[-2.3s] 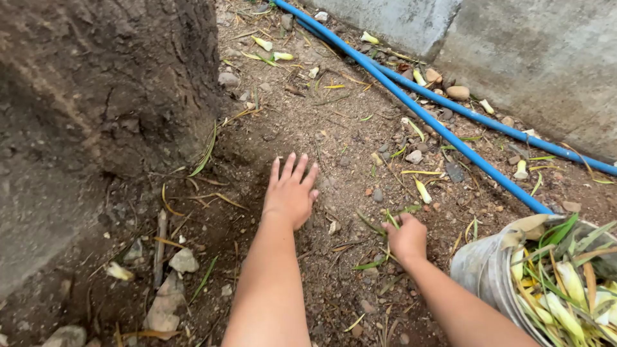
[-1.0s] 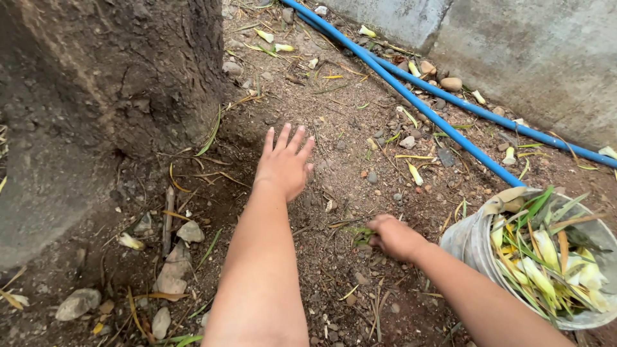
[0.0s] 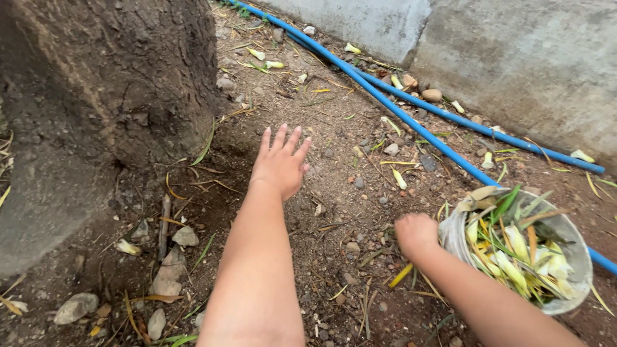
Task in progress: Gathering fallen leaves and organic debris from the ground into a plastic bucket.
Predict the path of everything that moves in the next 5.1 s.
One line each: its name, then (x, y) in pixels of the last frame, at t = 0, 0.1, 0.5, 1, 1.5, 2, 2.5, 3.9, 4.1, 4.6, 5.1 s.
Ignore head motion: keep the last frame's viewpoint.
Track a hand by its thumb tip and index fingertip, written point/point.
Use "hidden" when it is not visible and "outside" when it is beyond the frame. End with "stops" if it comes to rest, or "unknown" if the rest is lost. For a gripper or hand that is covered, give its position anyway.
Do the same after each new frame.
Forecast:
white plastic bucket: (519, 251) (519, 251) (519, 251) (519, 251) (519, 251) (519, 251) (519, 251) (519, 251) (519, 251) (560, 254) (402, 122)
bunch of narrow green leaves: (405, 258) (400, 236) (489, 175) (521, 192) (521, 192) (521, 192) (521, 192) hidden hidden hidden hidden
long pale yellow leaf: hidden hidden (398, 244) (398, 244) (398, 244) (399, 221) (400, 205) outside stops
left hand: (307, 162)/(310, 137) (307, 162)/(310, 137) (311, 162)/(313, 135) (316, 157)/(317, 130) (314, 164)/(315, 137) (311, 162)/(313, 140) (313, 164)/(313, 140) (350, 187)/(348, 155) (340, 194)/(334, 161) (333, 164)/(327, 128) (321, 118)/(303, 101)
right hand: (410, 233)/(410, 235) (406, 222)/(406, 221) (456, 185)/(462, 191) (482, 185)/(486, 174) (373, 215)/(366, 201) (388, 228)/(378, 223) (383, 214)/(377, 211) (529, 213)/(511, 196) (537, 217)/(545, 191) (535, 198)/(534, 197) (438, 130)/(428, 140)

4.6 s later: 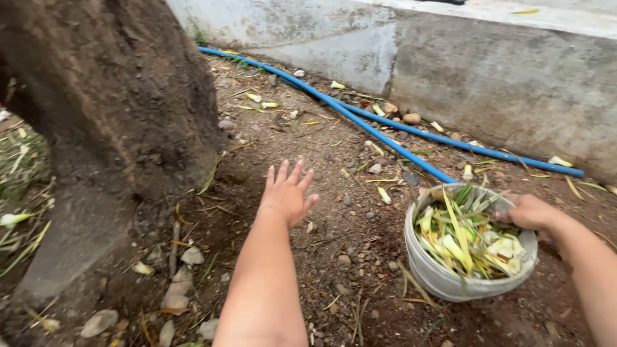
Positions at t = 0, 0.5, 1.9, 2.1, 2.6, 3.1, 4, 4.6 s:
white plastic bucket: (469, 243) (362, 161) (298, 108) (286, 93) (282, 93) (308, 107) (288, 110) (288, 110)
pale yellow trumpet blossom: (384, 195) (384, 195) (384, 195) (384, 195) (337, 125) (362, 42) (307, 99) hidden
pale yellow trumpet blossom: (468, 173) (468, 173) (468, 173) (468, 173) (468, 173) hidden hidden (366, 137)
left hand: (316, 195)/(312, 169) (306, 162)/(295, 152) (276, 118)/(276, 119) (265, 101)/(263, 104) (270, 101)/(263, 104) (289, 111)/(285, 106) (279, 80)/(255, 64) (287, 87)/(275, 72)
right hand: (493, 217)/(495, 217) (408, 167)/(402, 176) (369, 154)/(367, 155) (323, 175)/(334, 173) (319, 156)/(319, 158) (340, 67)/(340, 63) (392, 166)/(401, 166) (375, 143)/(378, 141)

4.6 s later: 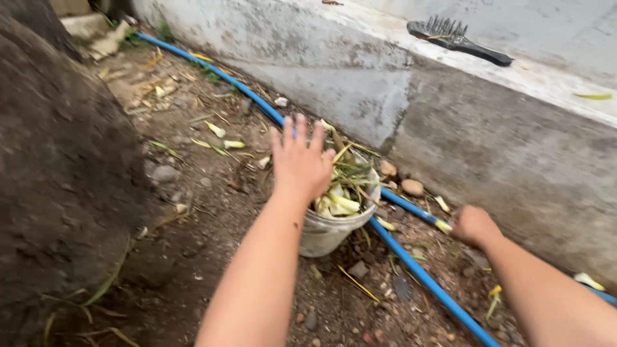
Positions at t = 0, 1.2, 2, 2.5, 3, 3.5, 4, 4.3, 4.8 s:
pale yellow trumpet blossom: (443, 227) (325, 148) (325, 148) (325, 148) (325, 148) (325, 148) (325, 148) (325, 148) hidden
pale yellow trumpet blossom: (385, 225) hidden (343, 101) (340, 147) stops
left hand: (330, 149)/(317, 121) (311, 163)/(297, 128) (306, 166)/(296, 125) (307, 164)/(295, 128) (304, 160)/(293, 126) (313, 155)/(300, 120) (316, 157)/(301, 118) (318, 143)/(301, 102) (235, 277)/(239, 245)
right hand: (451, 228)/(456, 225) (384, 162)/(374, 150) (362, 108)/(354, 111) (400, 237)/(406, 228) (392, 238)/(397, 225) (395, 241)/(391, 236) (375, 240)/(371, 239) (369, 230)/(371, 227) (344, 175)/(348, 152)

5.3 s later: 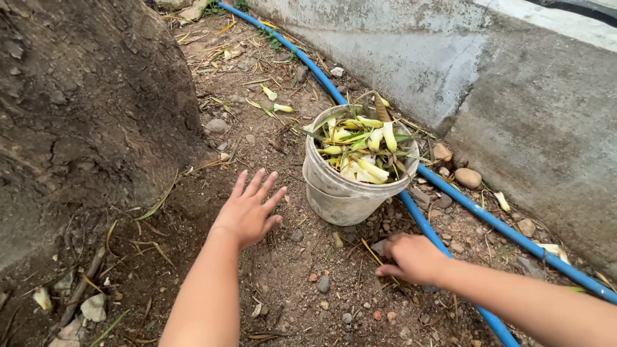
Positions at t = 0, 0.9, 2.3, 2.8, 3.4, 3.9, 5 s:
white plastic bucket: (359, 164) (359, 164) (447, 313) hidden outside outside hidden
thin golden yellow leaf: (374, 255) (420, 102) outside stops
left hand: (282, 216)/(285, 186) (283, 219)/(288, 188) outside/(367, 282) unknown
right hand: (376, 274)/(388, 259) (408, 125)/(421, 131) outside unknown

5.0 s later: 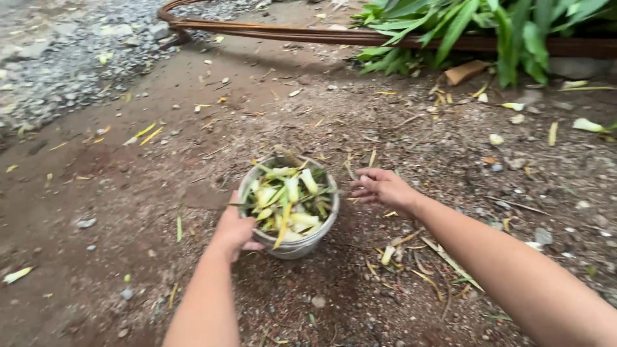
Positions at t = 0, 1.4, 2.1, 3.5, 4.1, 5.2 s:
white plastic bucket: (288, 205) (227, 183) stops
bunch of dry brown leaves: (410, 241) (403, 216) (369, 220) (324, 151) (174, 164) (174, 164)
left hand: (258, 222)/(244, 189) (246, 196)/(238, 159) (246, 180)/(235, 160) (257, 174)/(251, 150) (250, 171)/(241, 146) (253, 188)/(252, 168)
right hand: (364, 178)/(356, 171) (419, 226)/(423, 208) (394, 217)/(382, 215) (361, 168)/(362, 169) (286, 157)/(285, 146) (383, 244)/(391, 232)

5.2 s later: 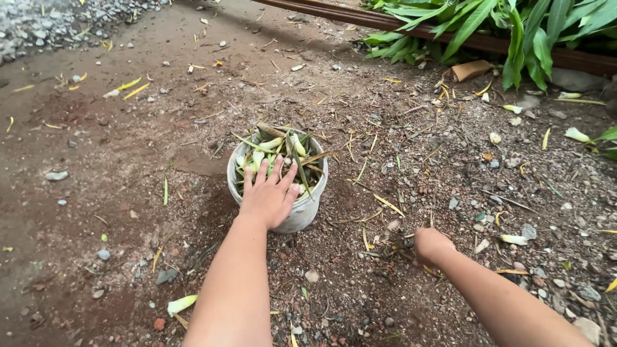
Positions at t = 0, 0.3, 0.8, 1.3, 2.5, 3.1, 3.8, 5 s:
white plastic bucket: (281, 180) (281, 180) (281, 180) (281, 180) (281, 180) (300, 186) (408, 172) (483, 164)
dry tan leaf and scraps: (389, 204) (389, 204) (389, 204) (389, 204) (381, 199) (361, 182) hidden hidden
left hand: (296, 187)/(294, 164) (294, 186)/(293, 165) (294, 187)/(293, 165) (298, 184)/(291, 159) (301, 185)/(293, 158) (270, 195)/(236, 164) (371, 174)/(351, 154) (503, 184)/(495, 155)
right hand: (416, 264)/(425, 252) (413, 263)/(427, 246) (418, 228)/(418, 229) (429, 232)/(423, 238) (400, 216)/(396, 220) (330, 187)/(324, 180) (428, 175)/(428, 165) (509, 164)/(505, 155)

